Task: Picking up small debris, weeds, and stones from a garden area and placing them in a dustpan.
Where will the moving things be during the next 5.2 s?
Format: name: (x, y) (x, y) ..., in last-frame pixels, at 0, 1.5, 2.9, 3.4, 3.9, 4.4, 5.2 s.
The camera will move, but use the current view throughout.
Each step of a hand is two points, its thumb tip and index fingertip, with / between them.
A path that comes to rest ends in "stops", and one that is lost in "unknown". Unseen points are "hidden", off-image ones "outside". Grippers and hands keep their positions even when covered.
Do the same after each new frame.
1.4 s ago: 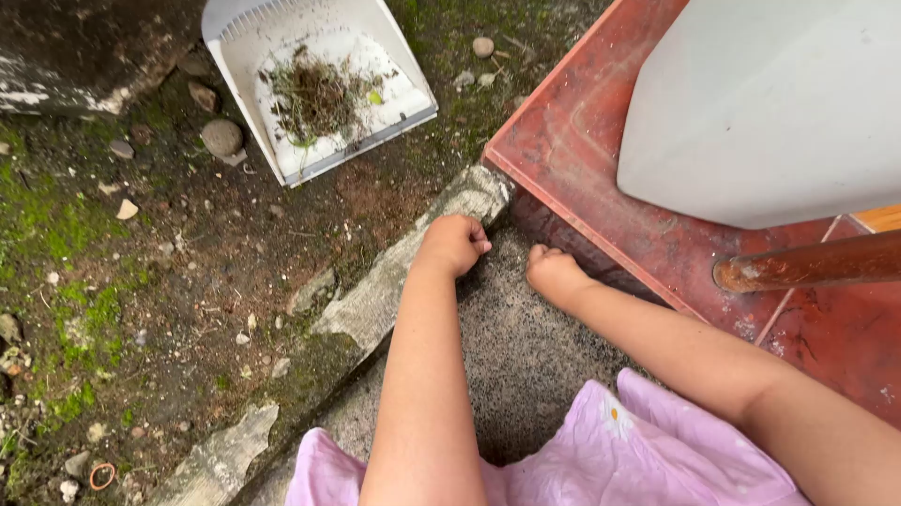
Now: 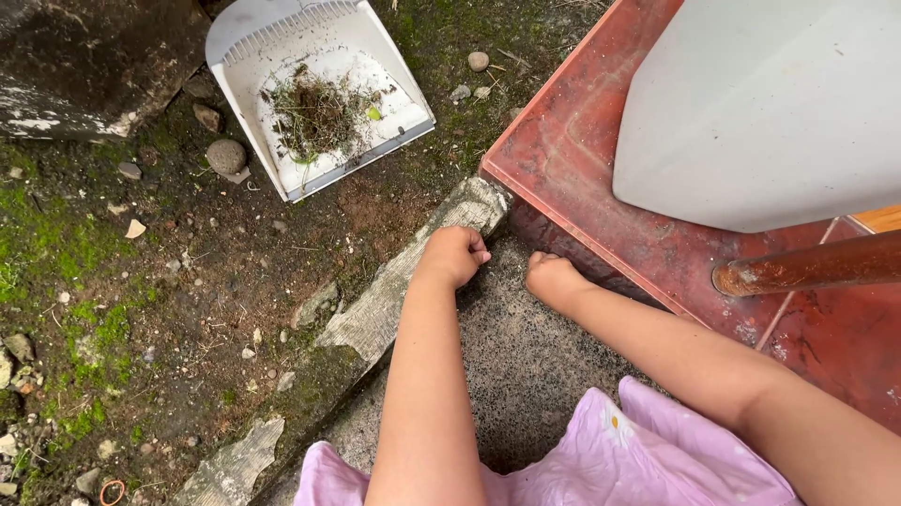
small pinch of weeds and debris: hidden hidden (485, 237) (455, 220) (342, 186) (335, 188) hidden
left hand: (488, 259)/(482, 254) (486, 250)/(477, 250) (483, 247)/(474, 246) (460, 224)/(454, 221) (342, 189)/(343, 190) (327, 188)/(330, 186) (304, 209)/(280, 202)
right hand: (552, 280)/(550, 270) (519, 277)/(521, 277) (490, 250)/(491, 227) (458, 218)/(452, 209) (347, 181)/(342, 176) (341, 180)/(336, 173) (378, 156)/(385, 173)

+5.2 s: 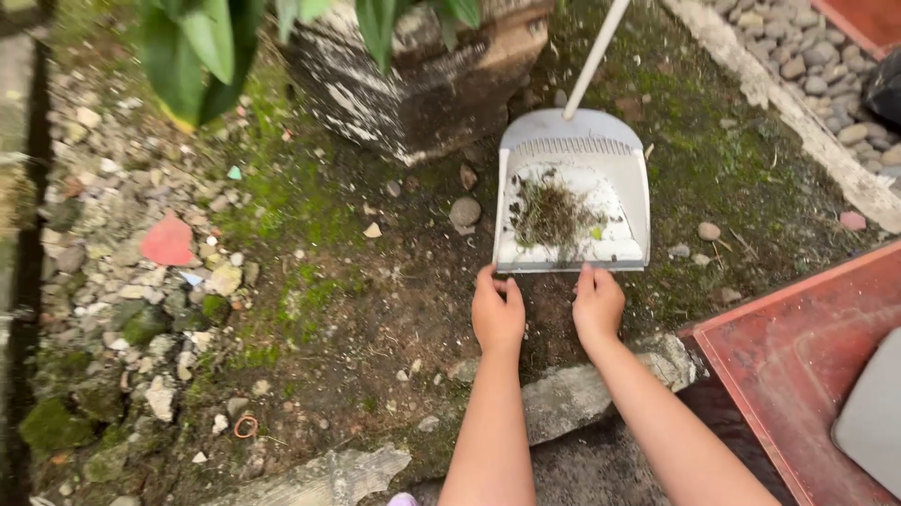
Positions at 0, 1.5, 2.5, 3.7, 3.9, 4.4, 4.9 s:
left hand: (511, 283)/(493, 267) (447, 388)/(431, 368) (513, 345)/(475, 331) (284, 393)/(269, 386) (288, 397)/(273, 385) (290, 399)/(279, 380) (283, 406)/(277, 386)
right hand: (586, 267)/(581, 282) (486, 367)/(488, 364) (531, 292)/(531, 270) (276, 347)/(270, 335) (269, 358)/(269, 344) (275, 360)/(279, 344) (282, 353)/(285, 347)

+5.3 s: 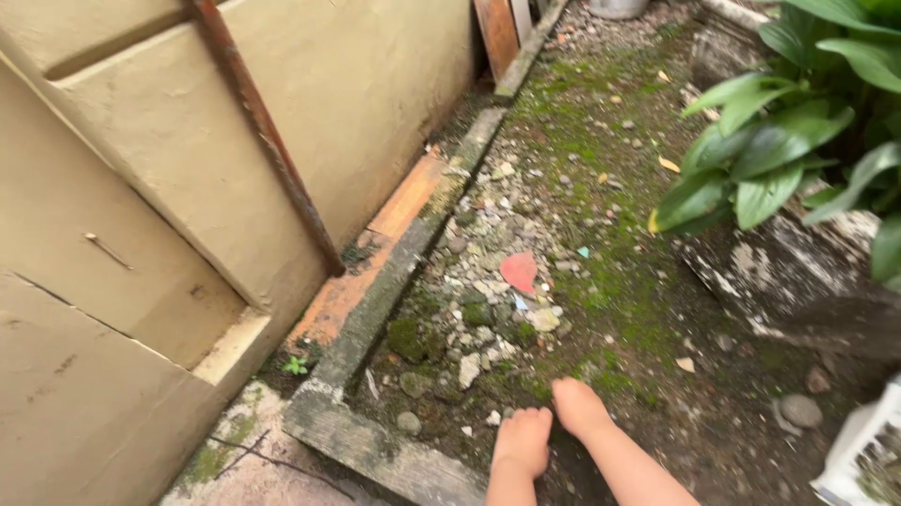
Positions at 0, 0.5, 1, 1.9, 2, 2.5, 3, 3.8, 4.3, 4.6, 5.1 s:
left hand: (537, 443)/(542, 425) (528, 436)/(527, 420) (529, 445)/(529, 423) (533, 446)/(531, 422) (534, 445)/(532, 421) (530, 446)/(531, 421) (534, 439)/(529, 417) (528, 410)/(520, 396) (536, 400)/(535, 378) (538, 398)/(538, 379) (539, 387)/(535, 383)
right hand: (557, 400)/(560, 397) (564, 379)/(564, 380) (546, 401)/(554, 389) (555, 384)/(560, 384) (554, 381)/(556, 375) (543, 394)/(545, 386) (552, 387)/(555, 383) (580, 393)/(582, 386) (578, 401)/(576, 396) (563, 400)/(555, 388) (556, 398)/(556, 390)

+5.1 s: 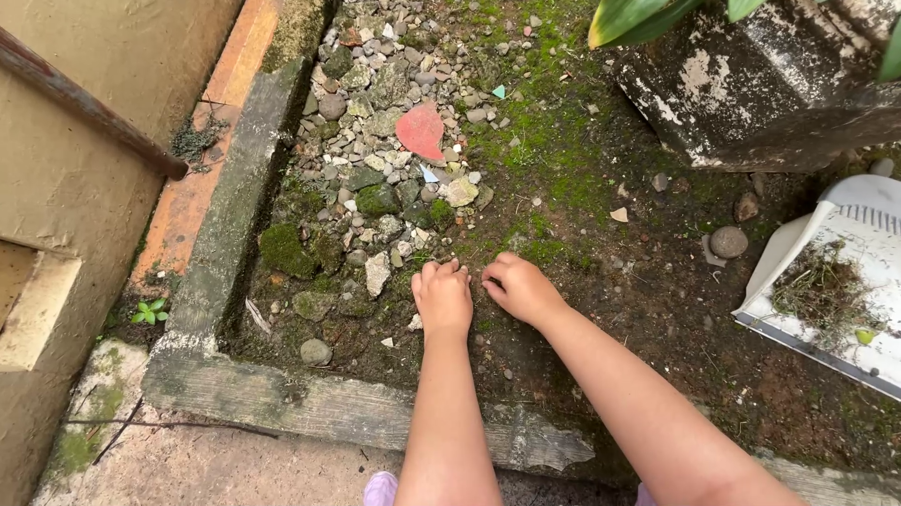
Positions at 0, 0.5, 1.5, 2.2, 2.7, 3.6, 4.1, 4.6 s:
left hand: (467, 277)/(463, 273) (459, 279)/(460, 272) (496, 280)/(492, 280) (487, 275)/(483, 274) (476, 286)/(475, 272) (479, 283)/(479, 274) (478, 283)/(478, 275) (496, 290)/(497, 275)
right hand: (487, 288)/(486, 279) (497, 270)/(500, 270) (529, 280)/(535, 275) (591, 254)/(593, 252) (589, 271)/(596, 259) (595, 276)/(601, 264) (604, 256)/(609, 253) (595, 272)/(599, 255)

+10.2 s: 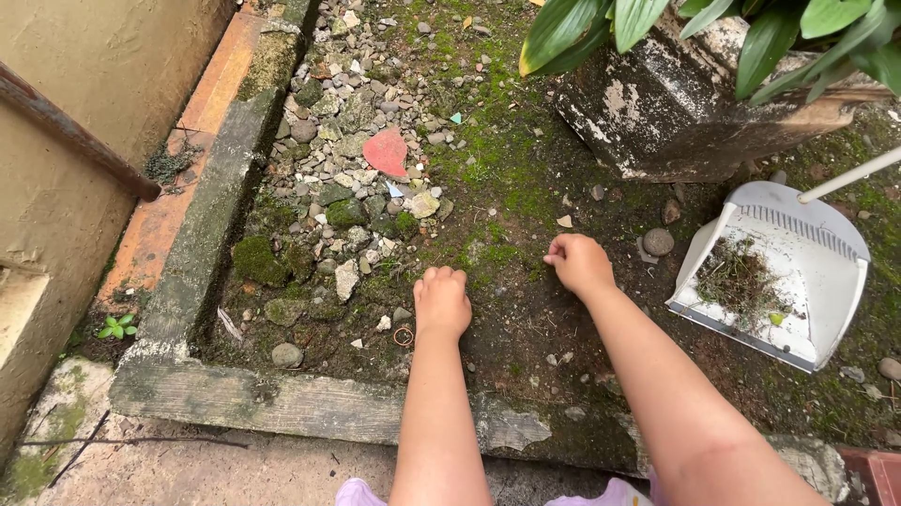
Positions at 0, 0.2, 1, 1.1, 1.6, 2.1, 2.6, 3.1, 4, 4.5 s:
small tuft of green weeds: hidden hidden (498, 271) (498, 271) (464, 269) (471, 271) hidden hidden (577, 257) (724, 311)
left hand: (456, 296)/(460, 287) (457, 297)/(463, 287) (494, 271)/(487, 268) (499, 267)/(499, 265) (470, 266)/(466, 260) (481, 270)/(480, 264) (481, 323)/(485, 325) (482, 334)/(485, 336) (581, 255)/(578, 245) (728, 312)/(725, 301)
right hand: (547, 260)/(554, 257) (540, 280)/(531, 256) (505, 272)/(507, 262) (498, 272)/(498, 266) (544, 312)/(543, 301) (525, 369)/(523, 354) (518, 345)/(520, 345) (519, 348)/(519, 345) (581, 244)/(573, 251) (728, 310)/(727, 310)

